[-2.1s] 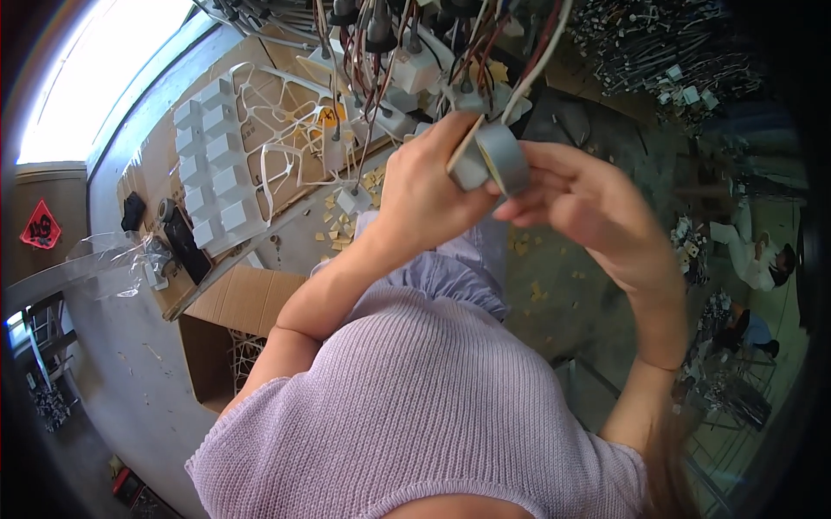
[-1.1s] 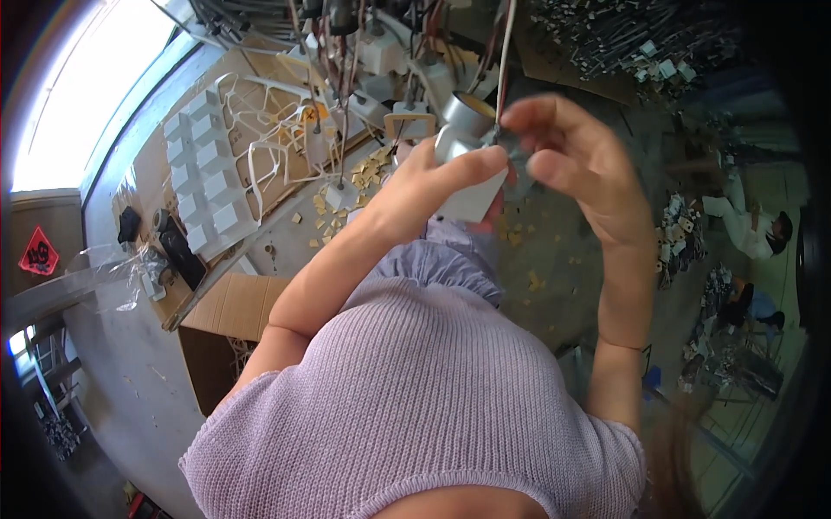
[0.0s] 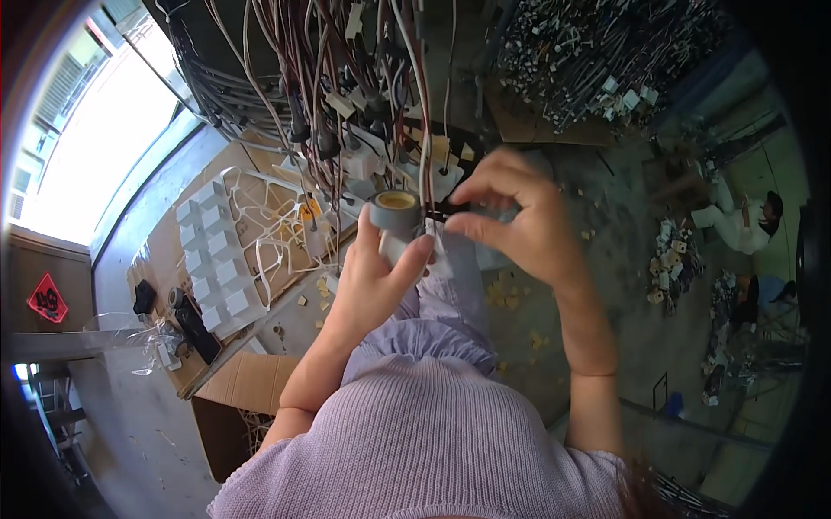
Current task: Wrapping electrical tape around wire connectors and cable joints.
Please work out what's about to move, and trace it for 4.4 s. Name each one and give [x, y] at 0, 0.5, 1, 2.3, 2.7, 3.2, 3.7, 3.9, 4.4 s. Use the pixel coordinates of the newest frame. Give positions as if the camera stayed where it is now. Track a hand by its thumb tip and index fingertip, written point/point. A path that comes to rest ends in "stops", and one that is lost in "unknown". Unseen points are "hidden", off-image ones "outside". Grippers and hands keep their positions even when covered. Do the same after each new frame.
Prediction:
gray electrical tape roll: [396, 211] [376, 251] hidden hidden [439, 239] [514, 250] [466, 335] [468, 344] [476, 274]
white box connector with cable: [400, 249] [384, 314] [379, 313] [262, 124] [262, 124] hidden hidden hidden hidden
white box connector with cable: [441, 253] hidden hidden [390, 277] [417, 298] [429, 267] [432, 266] [432, 268] [437, 284]
left hand: [425, 238]/[405, 214] [352, 279]/[402, 268] [389, 305]/[393, 268] [267, 193]/[222, 168] [411, 309]/[452, 284] [438, 259]/[458, 231] [431, 250]/[460, 228] [426, 251]/[464, 232] [457, 307]/[454, 248]
right hand: [456, 239]/[463, 198] [410, 282]/[344, 220] [360, 272]/[364, 216] [422, 241]/[421, 262] [431, 202]/[427, 234] [508, 268]/[500, 228] [462, 362]/[444, 329] [461, 371]/[444, 337] [459, 299]/[475, 246]

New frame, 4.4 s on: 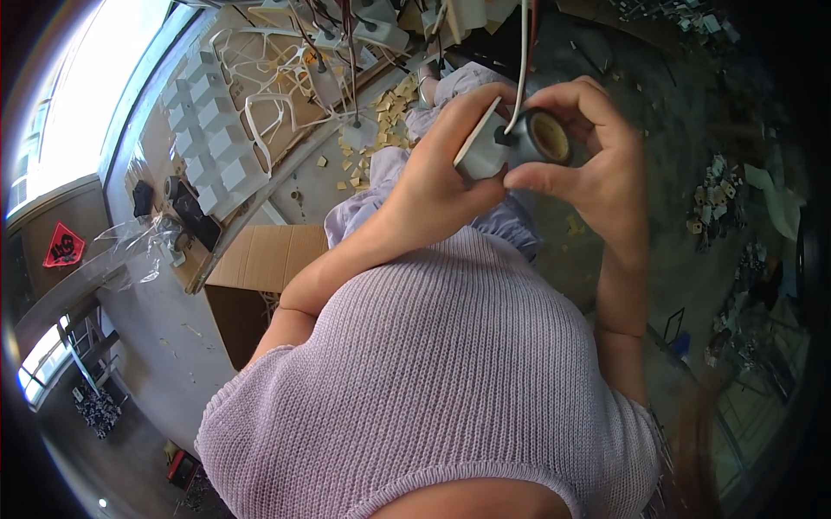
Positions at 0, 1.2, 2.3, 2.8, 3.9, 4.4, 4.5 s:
gray electrical tape roll: [541, 140] [515, 139] [487, 117] [433, 82] [493, 99] [466, 127] [448, 132]
white box connector with cable: [483, 145] [499, 226] [491, 203] [458, 109] [464, 172] [420, 133] [425, 166]
left hand: [506, 180]/[512, 101] [457, 233]/[546, 279] [450, 176]/[546, 231] [486, 124]/[485, 105] [450, 76]/[541, 181] [439, 125]/[460, 121] [433, 131]/[458, 132]
right hand: [514, 170]/[544, 102] [547, 189]/[494, 151] [558, 216]/[455, 90] [569, 75]/[497, 91] [511, 149]/[448, 65] [491, 173]/[466, 108] [482, 167]/[464, 120]

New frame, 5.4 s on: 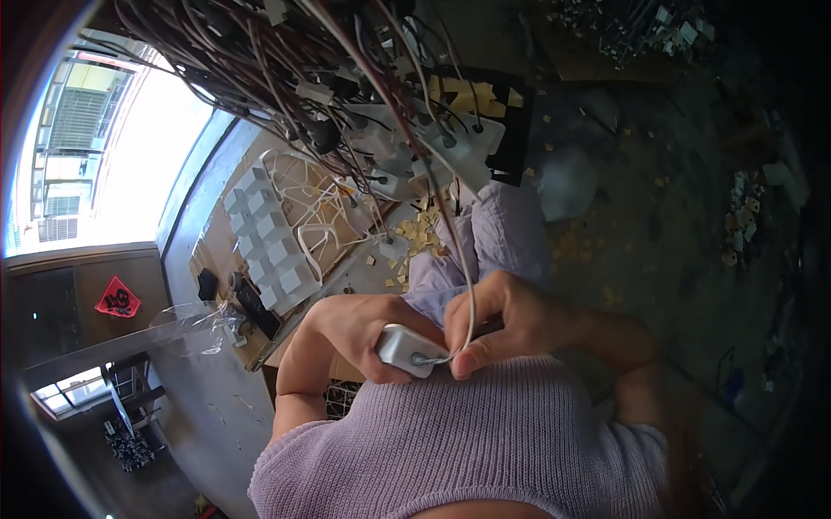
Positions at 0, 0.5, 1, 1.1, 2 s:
gray electrical tape roll: hidden hidden hidden [570, 207] [573, 226]
white box connector with cable: [410, 350] [302, 216] [356, 202] stops
white box connector with cable: [478, 140] [454, 117] [518, 284] [522, 284] [495, 233]
left hand: [399, 383]/[437, 357] [294, 225]/[286, 188] [526, 313]/[558, 244] [534, 292]/[568, 248] [495, 225]/[524, 192]
right hand: [462, 374]/[462, 367] [470, 90]/[467, 102] [595, 233]/[575, 242] [589, 161]/[568, 178] [574, 251]/[567, 205]

